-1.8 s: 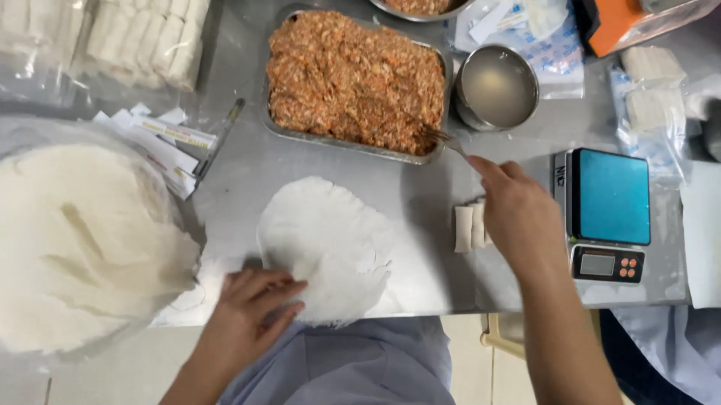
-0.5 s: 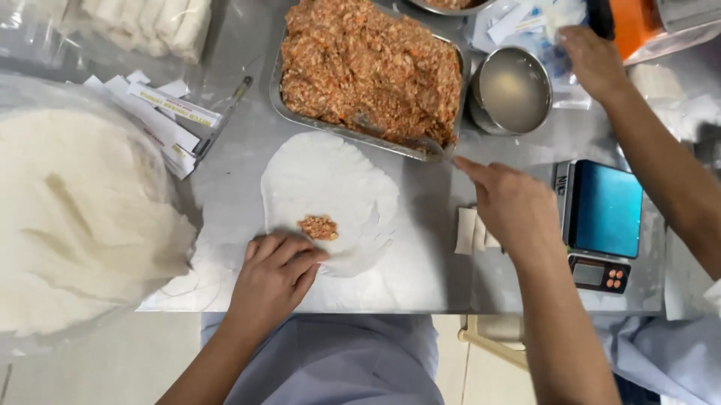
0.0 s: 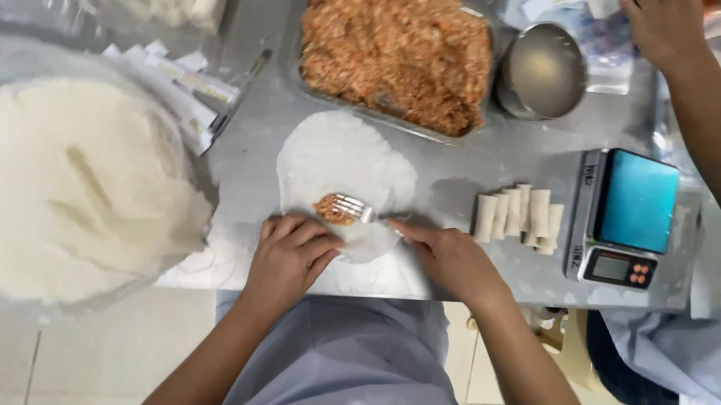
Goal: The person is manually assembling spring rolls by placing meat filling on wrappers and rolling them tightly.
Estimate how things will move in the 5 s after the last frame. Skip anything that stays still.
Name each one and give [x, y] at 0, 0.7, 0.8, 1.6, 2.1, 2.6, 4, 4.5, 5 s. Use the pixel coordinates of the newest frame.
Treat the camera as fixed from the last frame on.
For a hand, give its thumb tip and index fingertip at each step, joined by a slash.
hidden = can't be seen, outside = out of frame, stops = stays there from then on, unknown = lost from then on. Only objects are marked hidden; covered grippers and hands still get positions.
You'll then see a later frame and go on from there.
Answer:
metal fork: [383, 220] [475, 142] [481, 131] [479, 154] stops
white spring roll wrapper: [345, 186] [350, 204] [345, 222] [327, 206] [345, 202] [345, 199] [340, 233] [343, 230] [345, 224]
left hand: [339, 247]/[337, 248] [338, 274]/[339, 269] [336, 272]/[339, 270] [297, 232]/[296, 226] [327, 238]/[341, 231] [328, 221]/[344, 177] [342, 273]/[352, 257] [335, 250]/[334, 246] [341, 239]/[341, 230]
right hand: [423, 241]/[400, 228] [490, 201]/[480, 153] [498, 170]/[481, 130] [345, 235]/[341, 231] [334, 238]/[326, 188] [362, 231]/[348, 219] [347, 279]/[355, 243] [348, 266]/[349, 244] [347, 246]/[346, 228]

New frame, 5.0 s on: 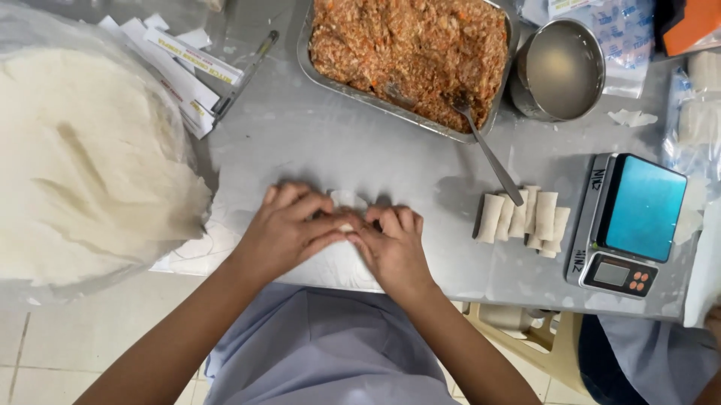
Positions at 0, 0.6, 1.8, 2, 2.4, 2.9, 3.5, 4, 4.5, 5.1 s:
metal fork: [490, 154] [490, 154] [490, 154] [490, 154] [490, 154] [490, 154] [501, 140] [471, 124] [397, 209] [392, 205]
white spring roll wrapper: [347, 217] [352, 200] [536, 211] stops
white spring roll wrapper: hidden hidden [337, 209] [380, 223] [364, 220] [417, 180] [380, 207] [353, 179] [347, 181] [346, 173]
left hand: [342, 232]/[342, 223] [339, 207]/[348, 194] [331, 290]/[353, 261] [337, 256]/[342, 238] [348, 268]/[355, 240] [375, 184]/[391, 167] [344, 247]/[354, 232] [335, 240]/[343, 225] [345, 240]/[344, 240] [339, 246]/[341, 248]
right hand: [348, 239]/[347, 220] [361, 215]/[356, 191] [446, 230]/[403, 206] [417, 229]/[429, 191] [479, 216]/[484, 201] [452, 195]/[471, 185] [509, 163]/[503, 131] [501, 147]/[479, 128] [433, 231]/[409, 209] [423, 234]/[396, 211]

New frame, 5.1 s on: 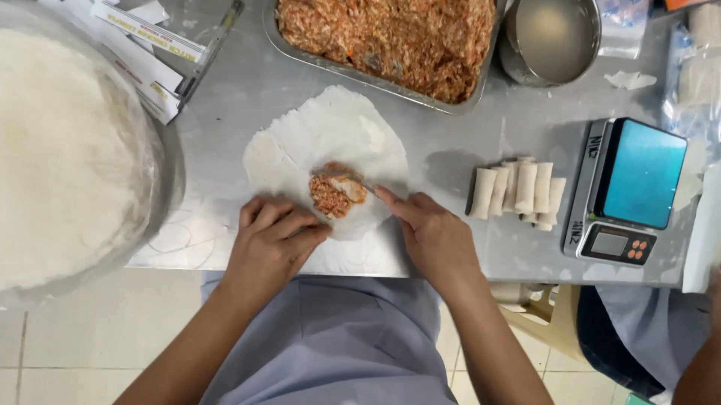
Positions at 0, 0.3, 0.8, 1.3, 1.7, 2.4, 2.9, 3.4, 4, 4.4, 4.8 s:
metal fork: [377, 191] [472, 103] [484, 130] stops
white spring roll wrapper: [327, 161] [347, 177] [329, 177] [333, 169] [353, 173] [343, 163] [350, 211] [349, 205] [352, 204] [362, 185] [353, 263]
left hand: [324, 237]/[327, 239] [337, 196]/[334, 202] [322, 216]/[320, 209] [281, 196]/[297, 185] [347, 204]/[367, 204] [344, 209]/[358, 195] [349, 258]/[358, 245] [341, 247]/[341, 233] [350, 213]/[346, 194] [342, 180]/[348, 182] [257, 206]/[267, 176]
right hand: [410, 220]/[382, 198] [480, 125]/[467, 113] [337, 216]/[334, 209] [314, 196]/[306, 169] [398, 209]/[400, 205] [512, 98]/[541, 64] [356, 250]/[341, 176] [352, 245]/[351, 235] [358, 219]/[357, 200] [377, 199]/[366, 184] [367, 277]/[361, 258]

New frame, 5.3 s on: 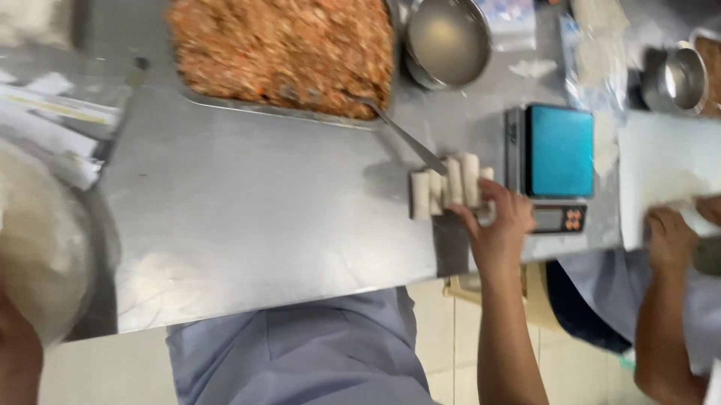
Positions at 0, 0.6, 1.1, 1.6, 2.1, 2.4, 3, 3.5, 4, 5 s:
thin stack of round wrappers: hidden outside [291, 209] [293, 216] [322, 241] [289, 226] [299, 227] [301, 239] [284, 211] [294, 230]
thin stack of round wrappers: hidden hidden hidden hidden hidden hidden [301, 245] [165, 280] outside outside
right hand: [452, 208]/[480, 187] [306, 320]/[297, 227] [352, 274]/[349, 244] [357, 265]/[360, 235] [385, 248]/[384, 245] [353, 275]/[343, 270] [351, 218]/[344, 211] [343, 199]/[339, 199] [342, 253]/[340, 236] [342, 199]/[342, 205]

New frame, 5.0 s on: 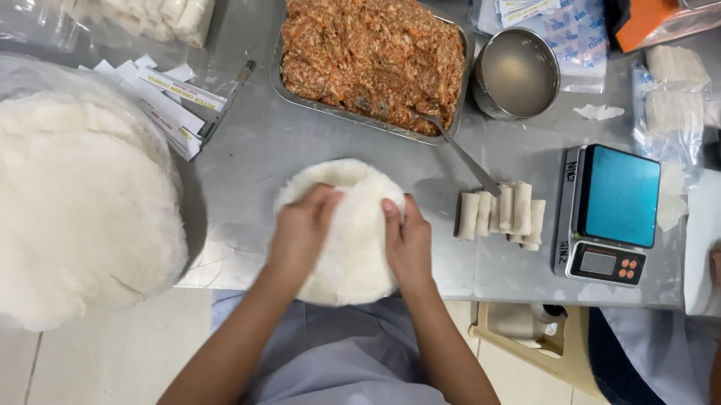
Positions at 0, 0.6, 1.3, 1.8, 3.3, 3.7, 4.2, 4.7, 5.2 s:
metal fork: [464, 154] [464, 154] [411, 119] [431, 140] [459, 165] stops
white spring roll wrapper: [349, 236] outside [356, 197] [353, 191] [343, 190] [347, 199] [344, 197] [350, 196] [350, 189]
thin stack of round wrappers: [338, 231] [116, 226] [93, 228] stops
left hand: [334, 198]/[332, 193] outside [333, 178]/[338, 165] [311, 204]/[312, 195] [351, 180]/[351, 181] [350, 243]/[353, 224] [308, 226]/[309, 221] [341, 226]/[365, 221] [364, 236]/[373, 207]
right hand: [392, 205]/[390, 211] [271, 213]/[266, 172] [437, 136]/[417, 124] [461, 168]/[437, 149] [339, 223]/[333, 204] [357, 251]/[354, 229] [330, 239]/[324, 235] [363, 247]/[365, 209] [366, 236]/[388, 180]

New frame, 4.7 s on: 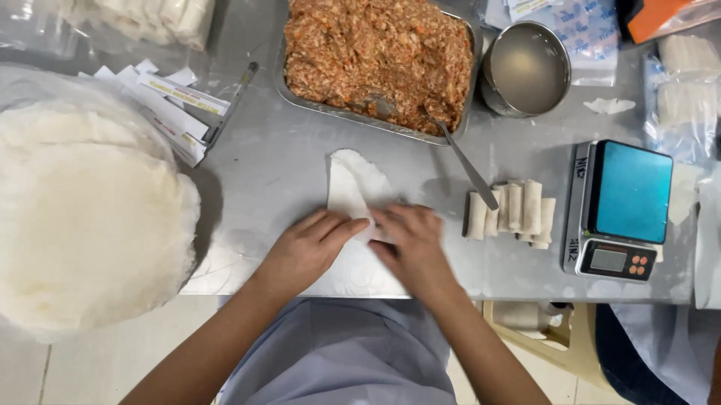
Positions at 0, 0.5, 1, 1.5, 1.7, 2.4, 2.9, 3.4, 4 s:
white spring roll wrapper: [356, 197] [356, 189] [350, 206] [349, 234] [350, 233] [347, 216] [353, 213] [353, 203] [476, 242]
left hand: [347, 228]/[372, 222] [371, 237]/[380, 208] [352, 246]/[364, 235] [354, 278]/[353, 266] [352, 266]/[351, 253] [344, 230]/[342, 229] [341, 215]/[337, 207] [344, 216]/[347, 197] [368, 251]/[364, 230]
right hand: [369, 246]/[371, 209] [373, 236]/[394, 179] [476, 139]/[497, 113] [352, 249]/[341, 191] [353, 280]/[357, 244] [352, 242]/[351, 230] [370, 222]/[365, 207] [360, 219]/[358, 195] [468, 253]/[474, 236]

